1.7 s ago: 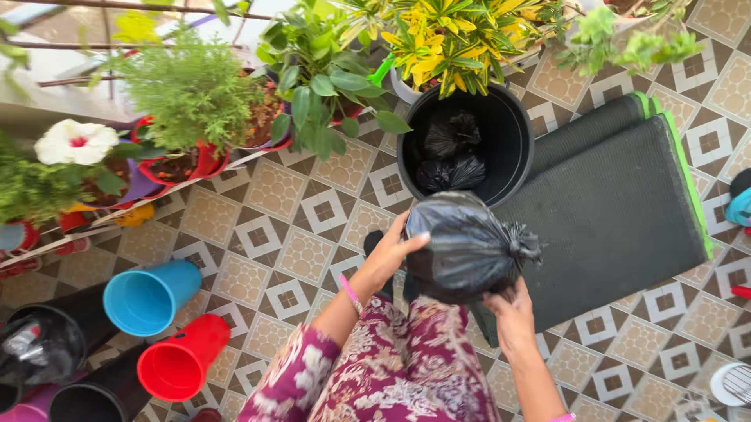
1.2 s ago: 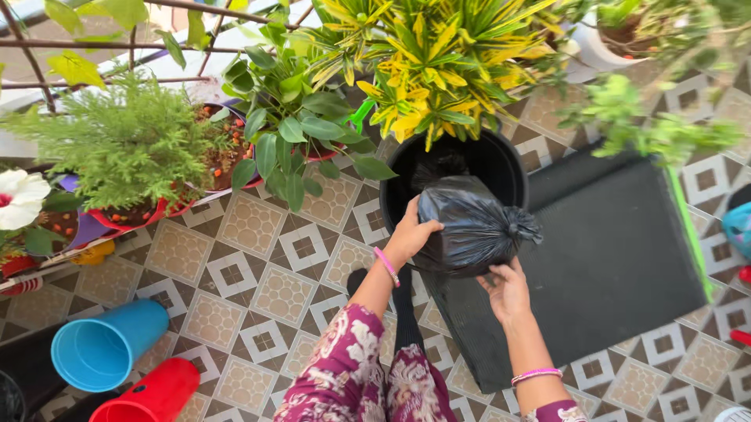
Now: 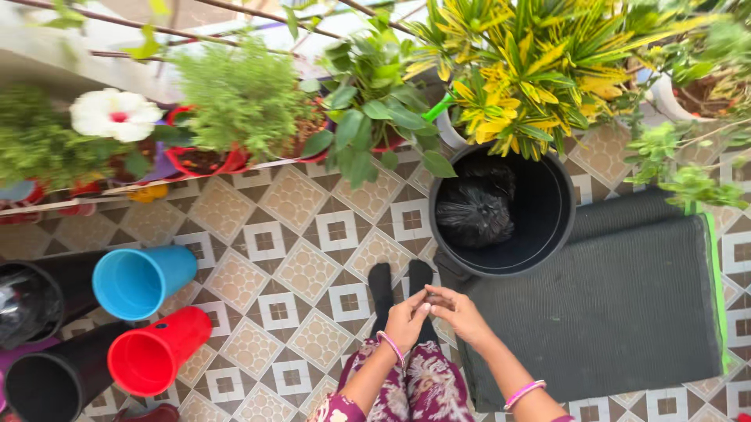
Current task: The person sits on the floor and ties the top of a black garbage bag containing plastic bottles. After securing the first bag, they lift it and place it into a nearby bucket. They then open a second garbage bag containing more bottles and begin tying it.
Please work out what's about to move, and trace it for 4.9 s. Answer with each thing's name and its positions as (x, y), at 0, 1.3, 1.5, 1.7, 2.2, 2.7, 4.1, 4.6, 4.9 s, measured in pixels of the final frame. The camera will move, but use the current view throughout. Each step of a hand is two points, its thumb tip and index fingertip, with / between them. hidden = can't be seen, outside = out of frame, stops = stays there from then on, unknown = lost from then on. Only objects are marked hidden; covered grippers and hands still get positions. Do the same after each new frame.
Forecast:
left hand: (427, 306)/(424, 290) (421, 406)/(390, 368) outside/(366, 393) outside outside outside outside outside outside
right hand: (431, 310)/(425, 289) (419, 408)/(394, 380) outside/(369, 403) outside outside outside outside outside outside

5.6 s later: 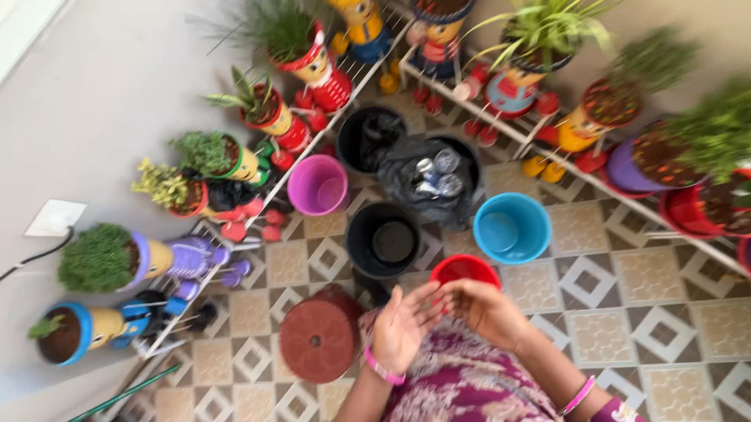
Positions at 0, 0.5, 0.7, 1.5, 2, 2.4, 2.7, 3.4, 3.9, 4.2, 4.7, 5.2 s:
empty black plastic bin: (384, 240) (384, 240) (384, 240) (384, 240) (384, 240) (384, 240) (384, 240) (384, 240) (384, 240) (384, 240) (402, 217) (452, 230)
black plastic bin holding a bag of bottles: (446, 173) (446, 173) (446, 173) (446, 173) (446, 173) (446, 173) (446, 173) (446, 173) (446, 173) (446, 173) (446, 173) (456, 161)
open black garbage bag with plastic bottles: (429, 177) (429, 177) (429, 177) (429, 177) (429, 177) (429, 177) (429, 177) (429, 177) (429, 177) (429, 177) (429, 177) (453, 162)
left hand: (394, 288)/(435, 286) (347, 167)/(374, 177) (365, 174)/(385, 185) (331, 248)/(329, 246) (292, 259)/(294, 261) (343, 237)/(338, 238) (361, 231)/(356, 230) (366, 225)/(361, 222) (352, 231)/(346, 226) (361, 208)/(353, 209) (413, 175)/(409, 173) (429, 171)/(423, 165)
right hand: (467, 284)/(445, 290) (400, 182)/(384, 181) (398, 193)/(389, 190) (393, 282)/(395, 283) (323, 257)/(324, 264) (355, 248)/(356, 251) (372, 251)/(374, 253) (381, 249)/(383, 252) (359, 254)/(362, 257) (386, 256)/(389, 260) (422, 236)/(427, 238) (478, 250)/(481, 247)

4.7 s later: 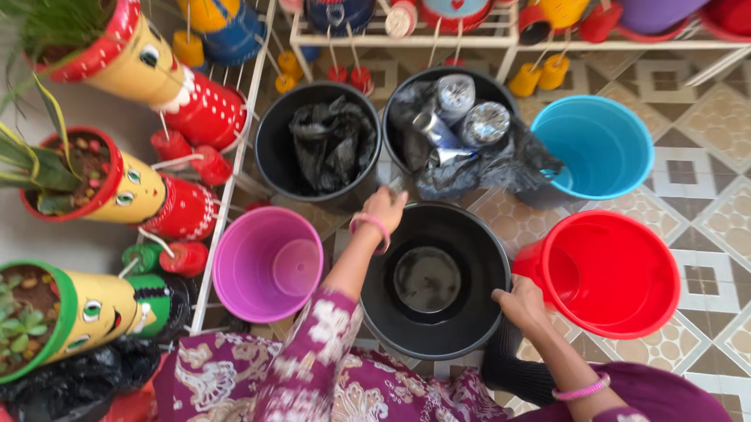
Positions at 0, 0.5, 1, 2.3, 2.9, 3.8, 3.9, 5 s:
empty black plastic bin: (432, 279) (577, 270) (633, 104) (472, 105) (457, 112) (450, 169) stops
black plastic bin holding a bag of bottles: (451, 131) (463, 121) (447, 135) (456, 259) (461, 259) stops
open black garbage bag with plastic bottles: (465, 138) (477, 133) (447, 134) (459, 278) (458, 282) (460, 266) (460, 270) (465, 284)
left hand: (406, 193)/(393, 193) (419, 167)/(400, 162) (425, 184)/(394, 164) (421, 315)/(423, 310) (417, 317)/(420, 303) (404, 249)/(396, 215) (408, 244)/(399, 212) (430, 214)/(425, 208)
right hand: (493, 295)/(500, 290) (675, 286)/(661, 270) (712, 216)/(709, 196) (496, 148)/(496, 149) (495, 155)/(509, 158) (527, 267)/(533, 256) (523, 275)/(530, 265) (517, 266)/(519, 250)

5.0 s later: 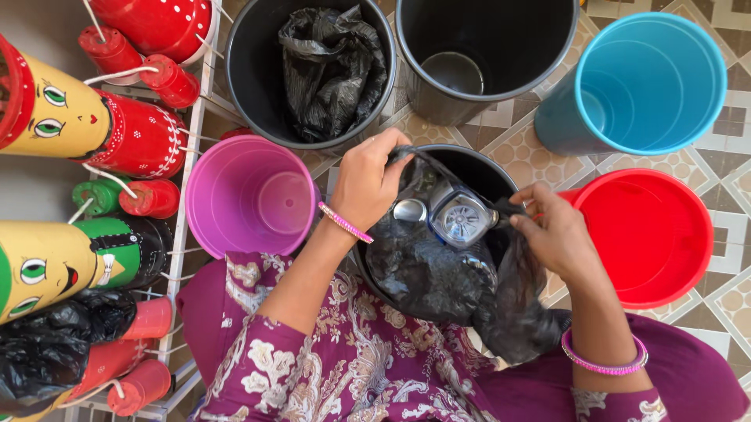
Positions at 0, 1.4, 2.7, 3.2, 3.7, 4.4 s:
black plastic bin holding a bag of bottles: (441, 229) (441, 229) (440, 254) (443, 296) (450, 284) (450, 266)
open black garbage bag with plastic bottles: (452, 249) (451, 254) (473, 258) (469, 296) (481, 286) (456, 269)
left hand: (411, 155)/(405, 147) (416, 389)/(448, 344) (379, 259)/(345, 260) (384, 347)/(359, 337) (389, 267)/(358, 231) (396, 310)/(356, 269)
right hand: (513, 220)/(517, 200) (544, 202)/(528, 175) (535, 205)/(524, 194) (498, 232)/(503, 213) (556, 243)/(535, 226) (569, 185)/(531, 188)

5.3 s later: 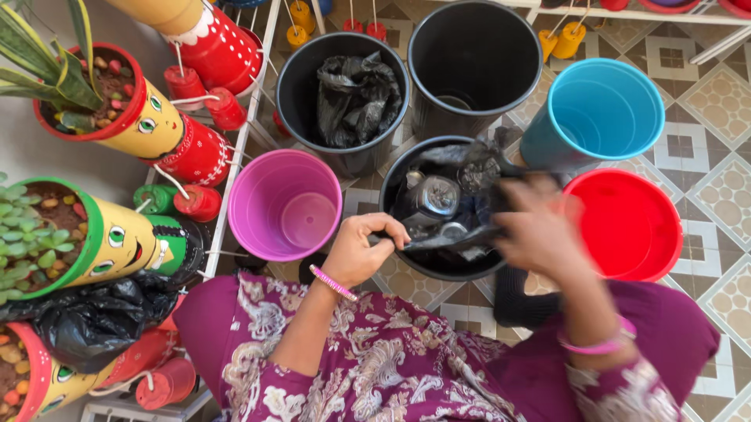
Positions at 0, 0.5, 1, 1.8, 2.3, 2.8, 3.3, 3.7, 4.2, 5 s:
open black garbage bag with plastic bottles: (455, 202) (465, 207) (446, 217) (447, 207) (450, 205) (447, 213) (440, 217) (441, 216) (443, 215) (448, 208)
left hand: (391, 241)/(401, 245) (421, 248)/(434, 228) (392, 236)/(385, 220) (429, 245)/(430, 235) (432, 249)/(432, 239) (428, 247)/(429, 235) (426, 254)/(432, 242) (429, 251)/(427, 240) (425, 253)/(426, 243) (425, 253)/(421, 243)
right hand: (503, 245)/(499, 224) (451, 267)/(472, 209) (443, 236)/(441, 229) (450, 260)/(447, 253) (440, 245)/(443, 238) (434, 255)/(437, 229) (437, 253)/(437, 246) (441, 256)/(445, 224) (443, 255)/(446, 249) (441, 255)/(438, 243)

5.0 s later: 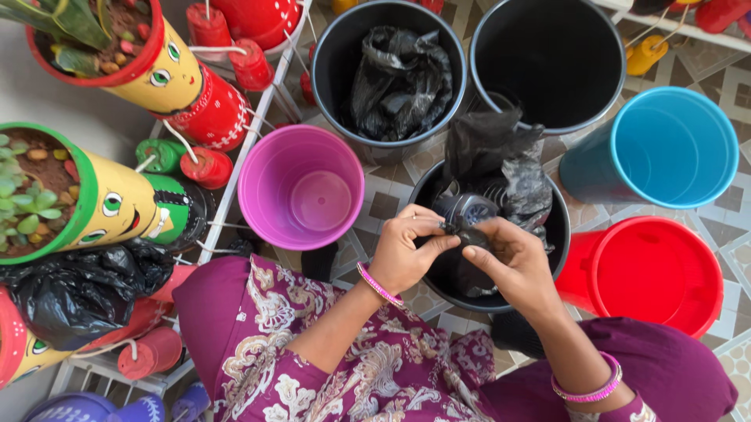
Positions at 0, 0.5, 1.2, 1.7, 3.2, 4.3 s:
open black garbage bag with plastic bottles: (490, 199) (482, 201) (481, 204) (486, 203) (476, 197) (475, 189)
left hand: (456, 244)/(453, 233) (462, 252)/(466, 242) (455, 256)/(462, 243) (453, 253)/(455, 241) (453, 256)/(464, 246) (455, 248)/(456, 240)
right hand: (471, 248)/(470, 234) (468, 243)/(467, 237) (471, 251)/(472, 244) (461, 261)/(455, 233) (473, 258)/(479, 250) (468, 248)/(470, 246)

